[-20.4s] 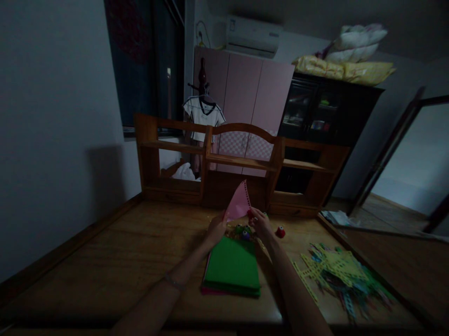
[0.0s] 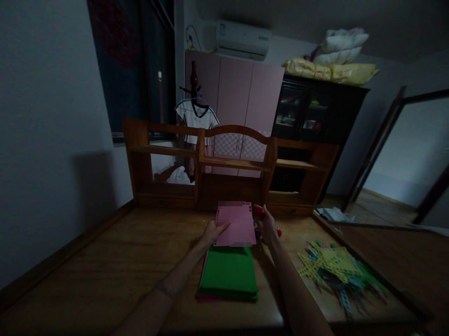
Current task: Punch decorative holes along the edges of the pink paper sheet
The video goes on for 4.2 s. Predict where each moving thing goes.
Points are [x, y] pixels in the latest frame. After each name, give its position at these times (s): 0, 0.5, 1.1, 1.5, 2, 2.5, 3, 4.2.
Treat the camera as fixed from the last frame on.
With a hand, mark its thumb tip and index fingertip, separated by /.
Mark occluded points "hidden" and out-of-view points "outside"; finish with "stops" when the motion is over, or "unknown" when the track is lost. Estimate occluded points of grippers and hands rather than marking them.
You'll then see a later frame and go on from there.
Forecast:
right hand: [263, 207]/[256, 207] [259, 209]/[253, 209] [258, 209]/[251, 211] [257, 209]/[252, 211] [257, 209]/[252, 211] [256, 209]/[251, 211] [257, 209]/[252, 210] [247, 213]/[246, 212]

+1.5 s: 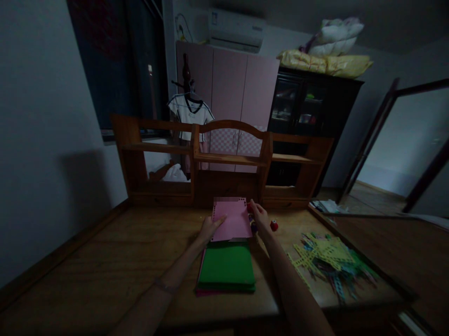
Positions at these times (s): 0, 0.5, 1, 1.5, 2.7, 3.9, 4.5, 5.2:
right hand: [254, 204]/[248, 206] [254, 204]/[248, 206] [252, 204]/[248, 206] [253, 204]/[248, 205] [244, 208]/[242, 207] stops

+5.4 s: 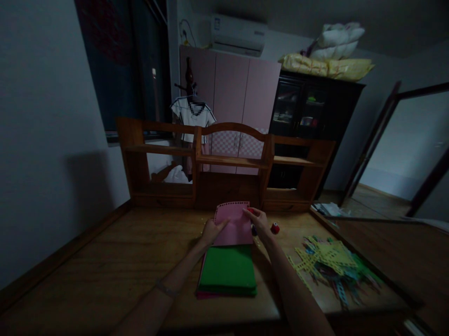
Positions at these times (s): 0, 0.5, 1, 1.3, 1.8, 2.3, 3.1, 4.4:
small red craft punch: [250, 211] [251, 211] [250, 211] [250, 211] [249, 211] [248, 211] [249, 212] [260, 211]
right hand: [246, 211]/[245, 214] [246, 211]/[244, 213] [246, 210]/[244, 211] [247, 210]/[244, 210] [246, 211]/[243, 212] [245, 211]/[243, 209] [245, 211]/[244, 209] [263, 207]/[257, 207]

